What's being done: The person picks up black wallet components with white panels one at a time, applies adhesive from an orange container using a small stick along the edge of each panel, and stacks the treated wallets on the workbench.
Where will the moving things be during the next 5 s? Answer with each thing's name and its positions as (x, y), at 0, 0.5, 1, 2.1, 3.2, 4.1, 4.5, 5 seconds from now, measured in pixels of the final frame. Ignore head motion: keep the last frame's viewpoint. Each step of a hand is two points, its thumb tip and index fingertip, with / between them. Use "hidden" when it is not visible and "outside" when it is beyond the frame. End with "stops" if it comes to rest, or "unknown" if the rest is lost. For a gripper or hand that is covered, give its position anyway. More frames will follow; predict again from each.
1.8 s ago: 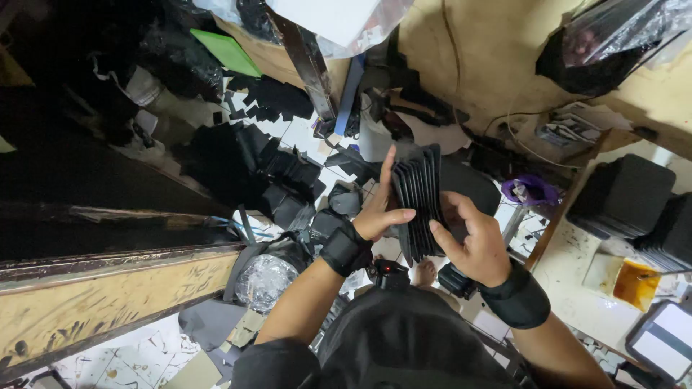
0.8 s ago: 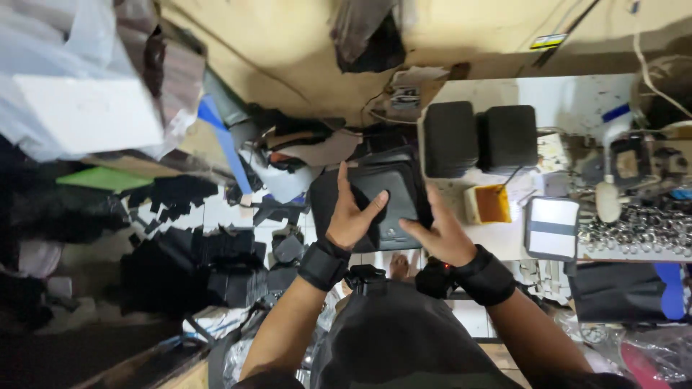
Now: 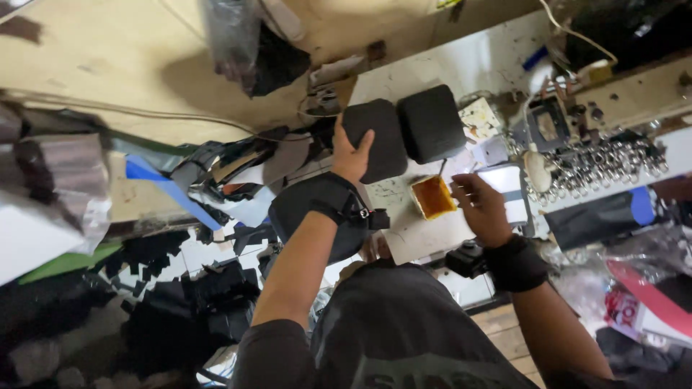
stack of black wallet covers: (375, 140) (382, 142) (373, 123) stops
small glue applicator stick: hidden (477, 176) hidden (467, 192) (456, 201) (439, 201) (449, 206) (454, 215)
left hand: (374, 131)/(342, 113) (374, 136)/(343, 119) (376, 159)/(356, 126) (372, 189)/(375, 164) (367, 135)/(364, 127) (364, 185)/(365, 178) (368, 193)/(349, 167) (369, 194)/(351, 171)
right hand: (453, 187)/(454, 177) (471, 201)/(467, 179) (480, 192)/(482, 183) (470, 197)/(467, 185) (459, 203)/(456, 194) (440, 202)/(438, 198) (453, 204)/(450, 196) (457, 213)/(449, 205)

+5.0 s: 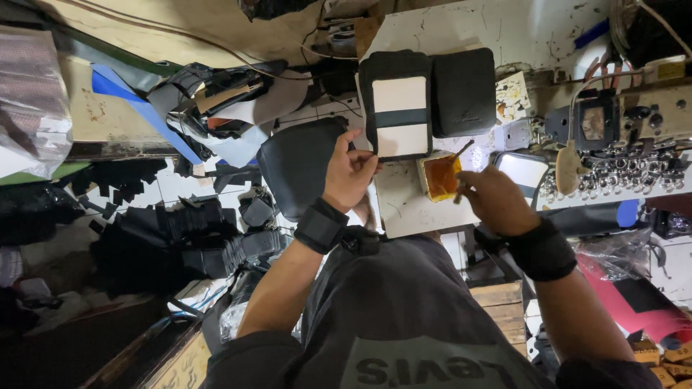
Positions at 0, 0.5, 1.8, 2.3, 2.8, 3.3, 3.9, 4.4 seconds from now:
small glue applicator stick: (460, 192) (456, 195) (595, 64) (387, 132) (379, 135) (380, 134) (400, 141) (476, 113)
left hand: (374, 159)/(357, 130) (375, 160)/(360, 131) (378, 160)/(381, 158) (382, 163)/(384, 156) (384, 166)/(387, 158) (384, 166)/(387, 157) (383, 165)/(386, 156) (379, 147)/(378, 138)
right hand: (463, 190)/(456, 180) (458, 193)/(458, 184) (615, 67)/(639, 54) (394, 132)/(387, 122) (382, 136)/(378, 127) (382, 136)/(378, 126) (401, 144)/(394, 131) (484, 114)/(481, 99)

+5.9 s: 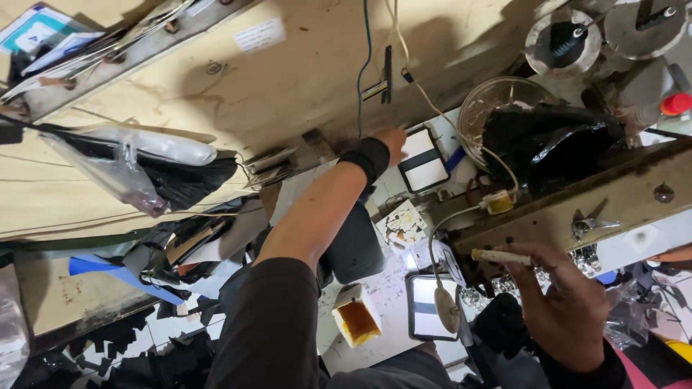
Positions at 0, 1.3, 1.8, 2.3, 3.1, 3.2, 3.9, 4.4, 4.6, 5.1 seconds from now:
small glue applicator stick: (501, 256) (512, 268) (509, 268) (499, 269) (388, 315) (382, 315) (372, 302) (379, 310) stops
black wallet piece with white panels: (419, 159) (428, 148) (435, 151) (440, 155) stops
left hand: (408, 155)/(400, 143) (401, 184)/(418, 165) (395, 180)/(412, 167) (406, 157)/(411, 156) (317, 297)/(307, 261) (316, 289)/(309, 261) (313, 284)/(313, 274) (279, 253)/(293, 240) (293, 239)/(292, 221) (289, 317)/(286, 309)
right hand: (511, 265)/(517, 247) (519, 277)/(525, 258) (518, 278)/(522, 258) (513, 276)/(514, 260) (395, 318)/(391, 305) (386, 316)/(385, 305) (374, 305)/(371, 300) (380, 308)/(378, 296) (382, 310)/(382, 302) (385, 311)/(383, 301)

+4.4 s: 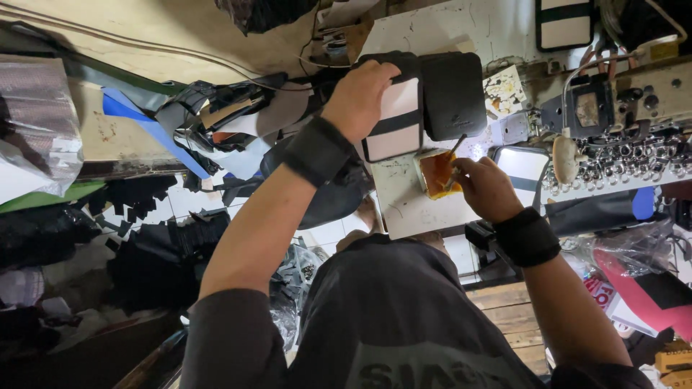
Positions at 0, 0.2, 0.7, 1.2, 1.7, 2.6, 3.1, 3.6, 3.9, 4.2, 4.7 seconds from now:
small glue applicator stick: (453, 178) (453, 185) (453, 183) (428, 155) (377, 139) (383, 150) (378, 146) (392, 137) (429, 124) (427, 126) (380, 136)
left hand: (382, 83)/(398, 73) (390, 79)/(393, 58) (366, 167)/(359, 165) (379, 167)/(380, 160) (378, 166)/(380, 161) (378, 166)/(380, 161) (377, 166)/(379, 160) (378, 164)/(381, 160) (390, 166)/(387, 158) (387, 163)/(385, 157) (384, 163)/(381, 155)
right hand: (456, 174)/(453, 166) (457, 178)/(454, 174) (457, 182)/(454, 174) (433, 153)/(430, 137) (380, 138)/(376, 128) (383, 151)/(380, 140) (379, 145)/(374, 134) (394, 142)/(389, 130) (435, 123)/(434, 111) (431, 126)/(431, 113) (382, 134)/(378, 124)

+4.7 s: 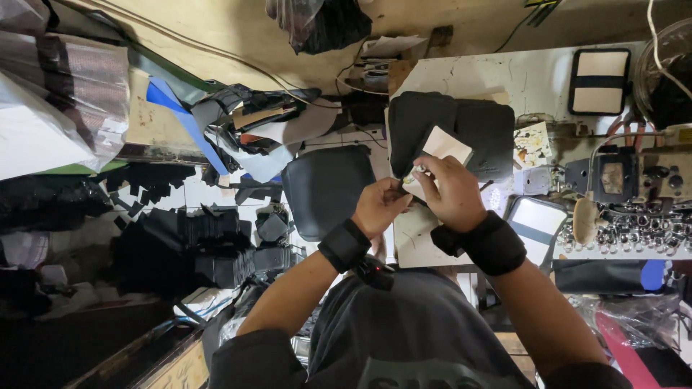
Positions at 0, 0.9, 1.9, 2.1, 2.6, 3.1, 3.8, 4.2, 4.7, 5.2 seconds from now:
small glue applicator stick: (415, 174) outside (651, 191) (643, 186) (552, 174) (492, 179) (481, 156) (465, 154) (479, 158) (449, 171)
black wallet piece with white panels: (438, 160) (553, 64) (546, 97) (590, 92) stops
black wallet piece with white panels: hidden hidden hidden hidden hidden hidden (416, 147) (428, 158) (423, 152) (429, 162)
left hand: (411, 198)/(410, 190) (538, 34)/(551, 32) (550, 58)/(551, 51) (548, 27)/(553, 26) (408, 116)/(397, 97) (413, 189)/(417, 163) (404, 188)/(381, 161) (400, 177)/(398, 181) (398, 125)/(402, 114) (426, 132)/(421, 126)
right hand: (417, 173)/(416, 163) outside (665, 196)/(670, 184) (660, 191)/(666, 176) (565, 174)/(568, 164) (501, 182)/(503, 170) (492, 157)/(493, 147) (475, 154)/(476, 145) (491, 159)/(490, 150) (457, 170)/(456, 161)

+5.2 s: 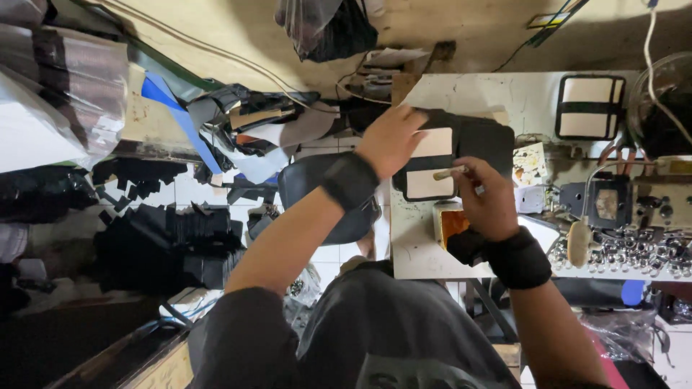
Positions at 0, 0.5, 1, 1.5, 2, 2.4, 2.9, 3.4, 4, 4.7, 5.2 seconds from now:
small glue applicator stick: (449, 173) (416, 176) (410, 185) (409, 179) (406, 186) (424, 183) (464, 177) (569, 192) (623, 207) (626, 218) (585, 222)
black wallet piece with white panels: (429, 163) (429, 160) (429, 160) (429, 161) (429, 159) (430, 162) (427, 162) (500, 117) (565, 86) (573, 91) (573, 91)
left hand: (428, 133)/(423, 127) (408, 208)/(409, 198) (412, 197)/(414, 192) (415, 198)/(415, 194) (410, 197)/(410, 191) (406, 196)/(407, 190) (406, 195)/(406, 191) (465, 98)/(469, 91) (566, 57)/(565, 60) (557, 32)/(559, 16) (417, 125)/(395, 102)
right hand: (456, 173)/(456, 164) (416, 176)/(417, 166) (414, 186)/(412, 176) (413, 180)/(409, 170) (409, 186)/(406, 178) (425, 183)/(422, 174) (471, 180)/(471, 171) (579, 199)/(582, 189) (630, 215)/(636, 201) (642, 229)/(650, 214) (596, 227)/(600, 219)

